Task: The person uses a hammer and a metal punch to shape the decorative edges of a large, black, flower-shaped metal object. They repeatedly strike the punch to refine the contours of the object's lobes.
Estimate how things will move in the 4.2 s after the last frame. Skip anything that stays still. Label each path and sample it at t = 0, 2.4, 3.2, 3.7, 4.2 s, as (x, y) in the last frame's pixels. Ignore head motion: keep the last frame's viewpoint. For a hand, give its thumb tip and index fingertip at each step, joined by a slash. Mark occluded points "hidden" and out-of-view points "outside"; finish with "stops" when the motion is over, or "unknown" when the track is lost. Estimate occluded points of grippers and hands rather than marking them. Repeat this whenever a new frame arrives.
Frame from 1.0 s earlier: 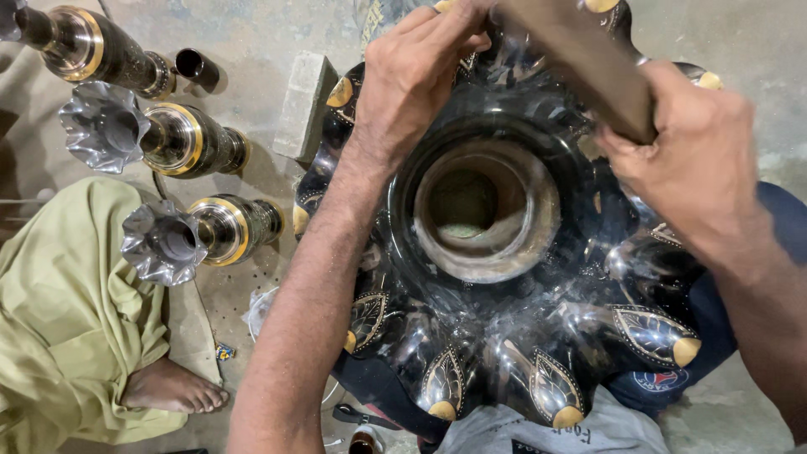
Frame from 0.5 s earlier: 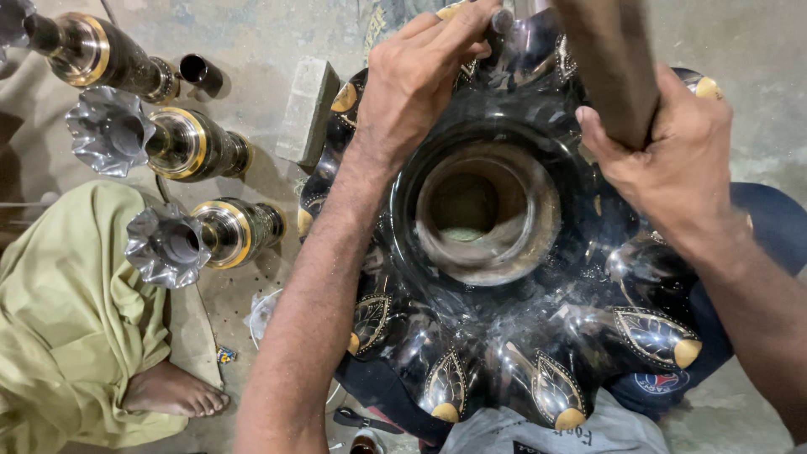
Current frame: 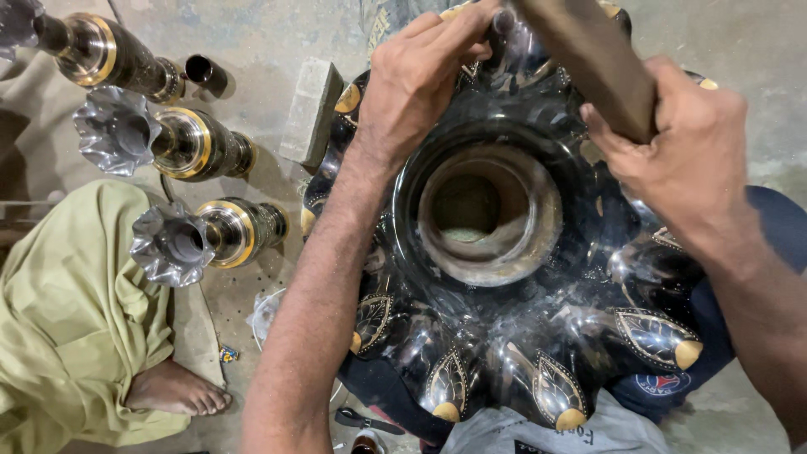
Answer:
wooden stick hammer: (588, 61) hidden hidden (609, 17) (519, 51)
metal punch: (502, 23) hidden hidden (316, 83) (351, 85)
large black flower-shaped metal vase: (504, 219) (488, 217) (494, 219) (502, 216) (502, 216)
left hand: (480, 46)/(492, 5) (549, 444)/(530, 402) outside/(520, 432) (328, 111)/(311, 67) (332, 114)/(337, 59)
right hand: (592, 111)/(614, 98) (607, 136)/(619, 136) (609, 141)/(626, 140) (614, 147)/(628, 145) (555, 150)/(533, 106)

